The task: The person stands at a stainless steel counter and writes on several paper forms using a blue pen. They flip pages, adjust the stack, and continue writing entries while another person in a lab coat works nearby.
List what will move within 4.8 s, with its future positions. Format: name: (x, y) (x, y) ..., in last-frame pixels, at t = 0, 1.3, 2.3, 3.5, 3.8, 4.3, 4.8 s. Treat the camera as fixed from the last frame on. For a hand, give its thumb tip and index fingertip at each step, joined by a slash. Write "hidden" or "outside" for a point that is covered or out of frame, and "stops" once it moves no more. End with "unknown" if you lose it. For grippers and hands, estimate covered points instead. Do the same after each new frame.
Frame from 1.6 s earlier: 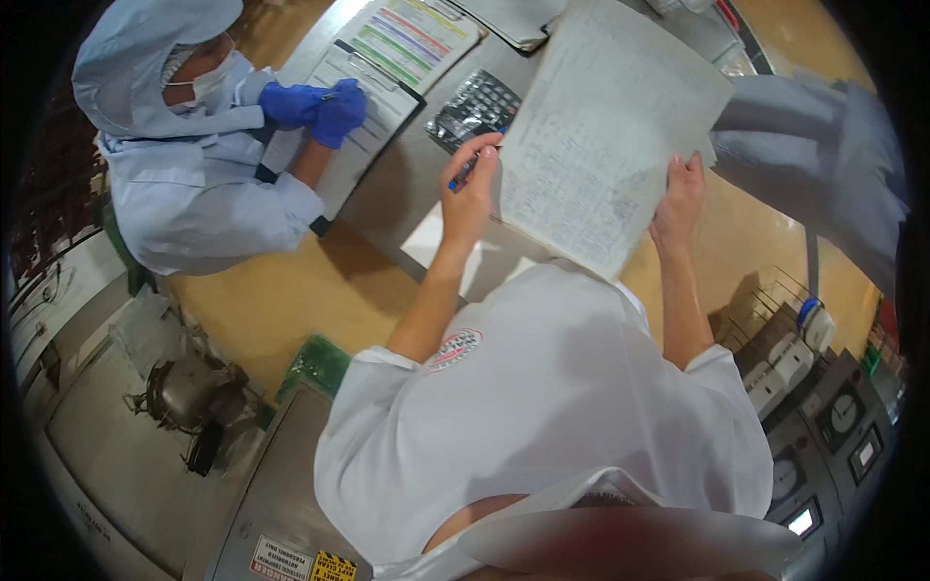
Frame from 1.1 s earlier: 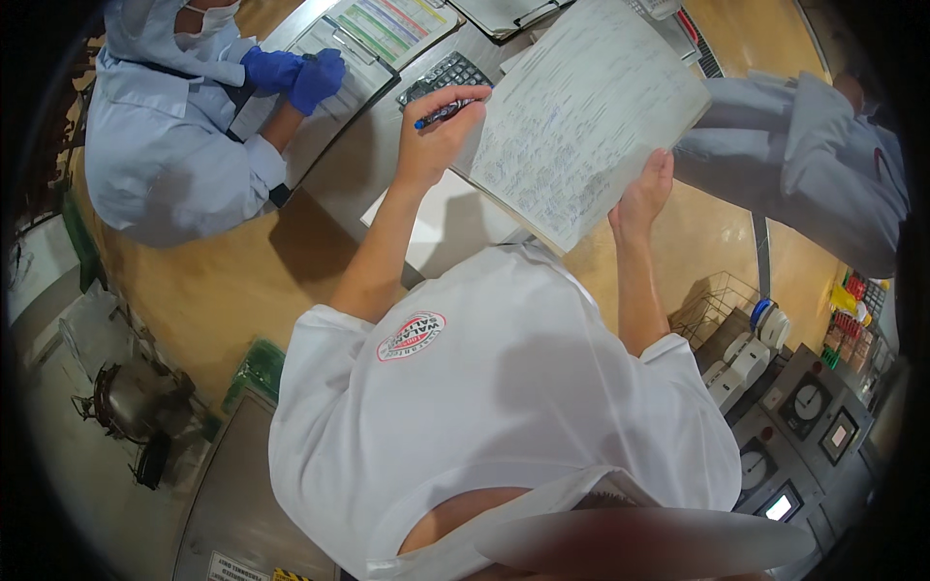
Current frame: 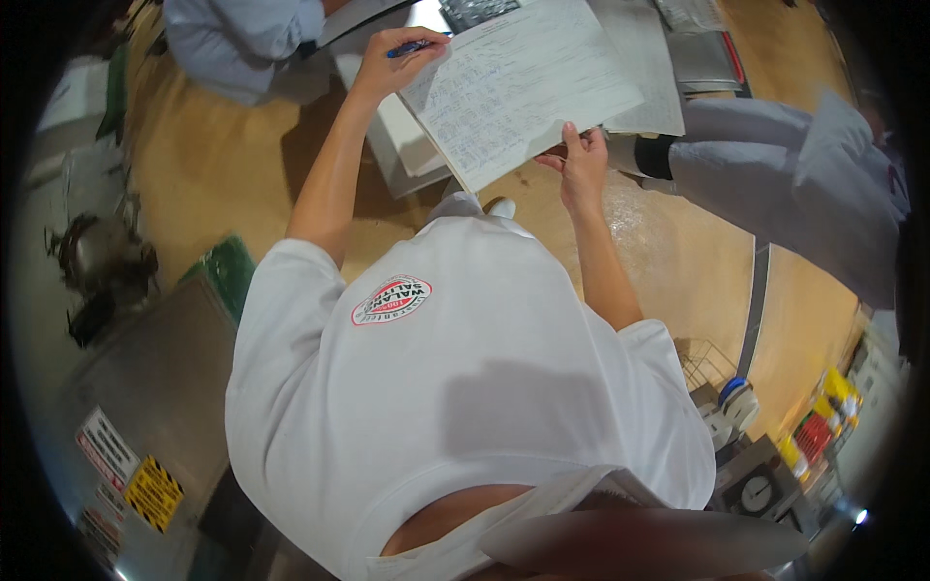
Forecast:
blue pen: (411, 48) (421, 73) (411, 53) (430, 56) (448, 82) (444, 58) (439, 47)
stack of paper forms: (516, 87) (482, 102) (479, 99) (491, 117) (501, 128) (546, 89) (538, 71)
left hand: (441, 50)/(446, 41) (440, 95)/(436, 75) (420, 59)/(422, 54) (438, 75)/(440, 59) (461, 102)/(459, 82) (469, 68)/(462, 56) (463, 61)/(460, 37)
right hand: (568, 123)/(568, 122) (588, 214)/(595, 203) (579, 205)/(587, 196) (531, 157)/(522, 169) (532, 159)/(532, 163) (552, 138)/(568, 137) (577, 97)/(597, 92)

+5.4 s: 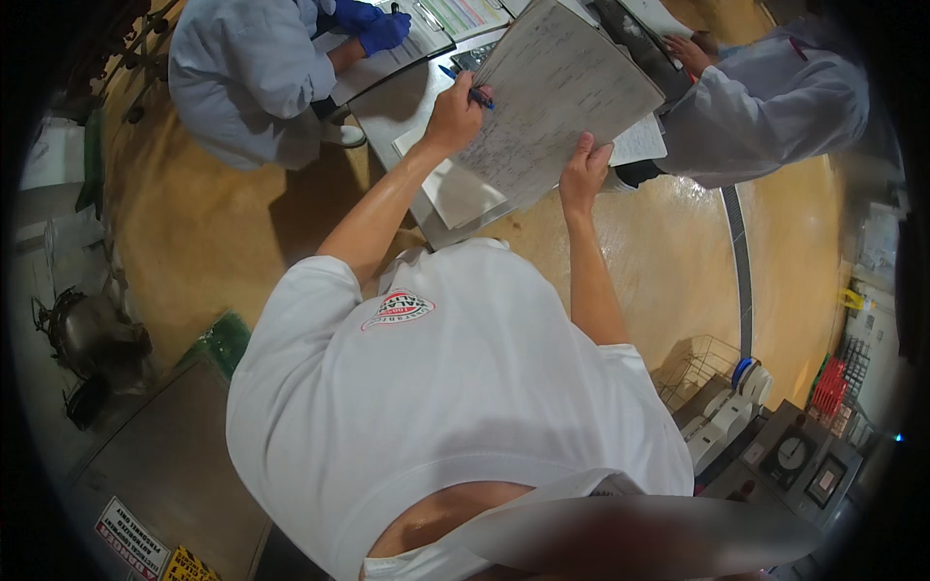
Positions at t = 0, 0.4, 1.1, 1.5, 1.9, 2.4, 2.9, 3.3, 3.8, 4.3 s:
blue pen: (466, 87) (434, 100) (424, 144) (430, 83) (450, 35) (444, 41) (442, 37) (432, 42) (418, 10) (416, 8)
stack of paper forms: (555, 102) (508, 161) (511, 154) (499, 161) stops
left hand: (481, 96)/(478, 89) (441, 108)/(448, 96) (433, 156)/(432, 143) (439, 72)/(439, 75) (462, 33)/(455, 21) (450, 35)/(447, 28) (448, 32)/(444, 25) (440, 32)/(439, 28) (424, 5)/outside (421, 2)/(415, 2)
right hand: (582, 137)/(587, 139) (549, 178)/(550, 180) (547, 179)/(543, 188) (543, 189)/(531, 201) (544, 199)/(534, 211) (541, 205)/(533, 216) stops

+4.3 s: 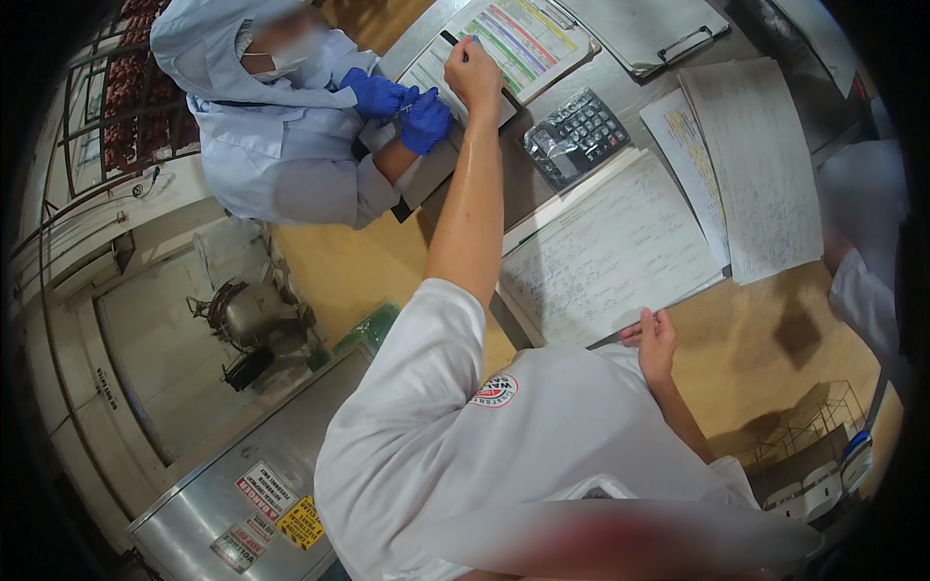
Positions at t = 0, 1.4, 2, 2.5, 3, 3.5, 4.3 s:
blue pen: (469, 48) (447, 295) (499, 280) (538, 263) (532, 273) (535, 278) (549, 244)
left hand: (470, 41)/(467, 36) (483, 277)/(483, 278) (552, 266)/(536, 276) (574, 270)/(559, 283) (566, 272)/(550, 290) (569, 270)/(550, 291) (585, 248)/(563, 259)
right hand: (645, 308)/(639, 321) (673, 291)/(664, 295) (595, 316)/(593, 307) (600, 315)/(594, 305) (599, 309)/(597, 300) (596, 315)/(590, 307) (502, 510)/(508, 529)

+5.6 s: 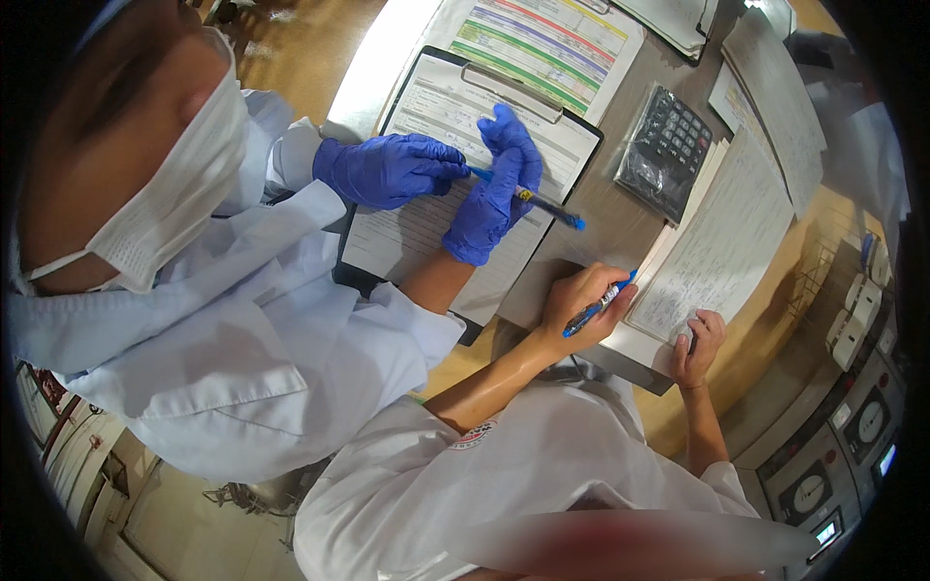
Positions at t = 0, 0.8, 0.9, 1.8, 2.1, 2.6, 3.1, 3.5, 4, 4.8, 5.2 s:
blue pen: (600, 304) (576, 299) (561, 289) (666, 329) (672, 318) (670, 330) (670, 328) (675, 335) (687, 341) (666, 341) (657, 331)
left hand: (633, 291)/(624, 277) (609, 277)/(607, 270) (595, 272)/(589, 259) (695, 294)/(682, 322) (698, 291)/(689, 318) (687, 293)/(685, 320) (684, 292)/(684, 302) (688, 295)/(685, 314) (695, 294)/(689, 321) (692, 301)/(689, 313) (680, 299)/(683, 302)
right hand: (684, 335)/(692, 321) (679, 334)/(688, 318) (682, 331)/(689, 316) (676, 340)/(687, 314) (682, 347)/(690, 310) (689, 354)/(686, 313) (693, 347)/(684, 308) (694, 353)/(687, 314) (695, 355)/(686, 315) (689, 362)/(687, 312) (688, 358)/(686, 310)

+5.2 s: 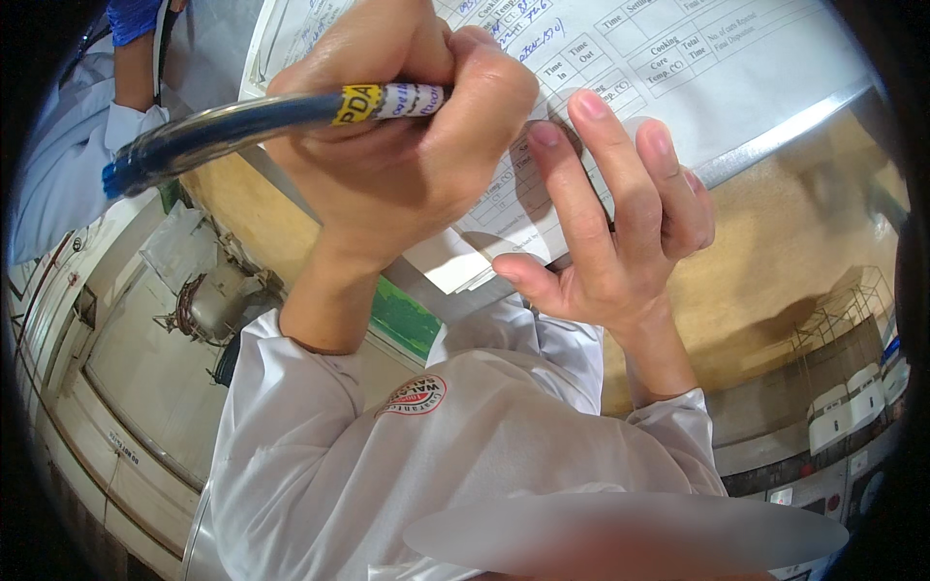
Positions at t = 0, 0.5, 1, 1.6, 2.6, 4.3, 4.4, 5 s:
blue pen: (298, 113) (311, 111) (304, 130) (303, 136) (296, 137) (289, 170) (287, 169) (292, 147)
left hand: (472, 66)/(472, 70) (493, 104)/(488, 77) (501, 104)/(483, 72) (485, 109)/(479, 76) (483, 108)/(476, 73) (482, 120)/(481, 84) (482, 121)/(480, 82) (493, 95)/(478, 71)
right hand: (494, 266)/(542, 136) (505, 260)/(549, 136) (506, 266)/(547, 139) (504, 265)/(548, 141) (507, 272)/(549, 144) (503, 293)/(547, 165) (500, 290)/(544, 161) (502, 272)/(544, 147)

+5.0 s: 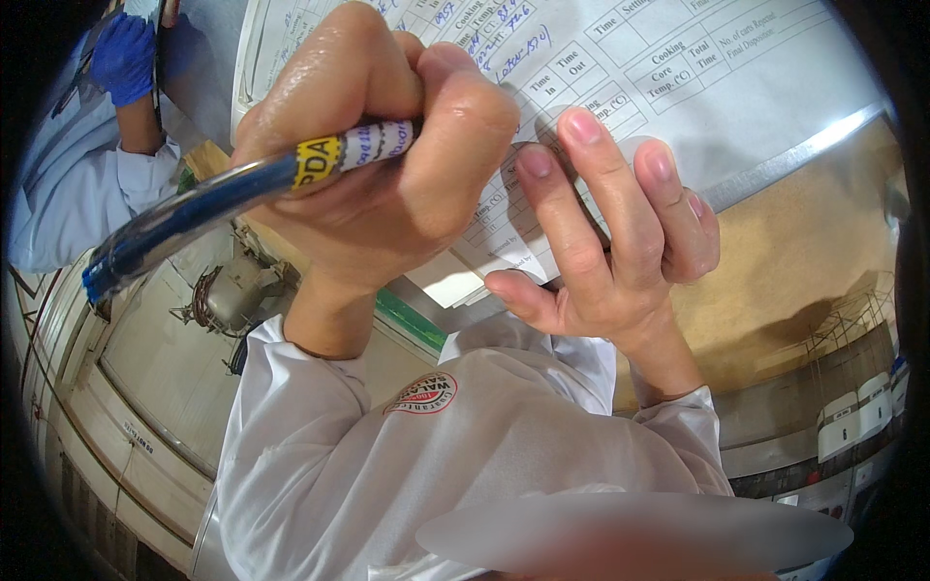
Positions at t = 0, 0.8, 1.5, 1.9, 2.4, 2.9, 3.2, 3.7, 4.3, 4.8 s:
blue pen: (269, 176) (268, 174) (297, 121) (283, 133) (289, 172) (341, 145) (379, 128) (244, 176) (256, 187) (288, 172)
left hand: (472, 106)/(450, 84) (436, 87)/(436, 91) (485, 69)/(428, 133) (468, 107)/(455, 91) (467, 62)/(412, 128) outside/(213, 21) (300, 32)/(299, 135) outside/(312, 64) (391, 55)/(328, 167) (426, 106)/(386, 172)
right hand: (486, 289)/(529, 158) (490, 287)/(533, 156) (502, 279)/(564, 158) (499, 274)/(553, 153) (506, 278)/(556, 151) (520, 288)/(549, 165) (513, 286)/(560, 164) (510, 290)/(550, 164) (500, 304)/(542, 169) (499, 311)/(540, 176)

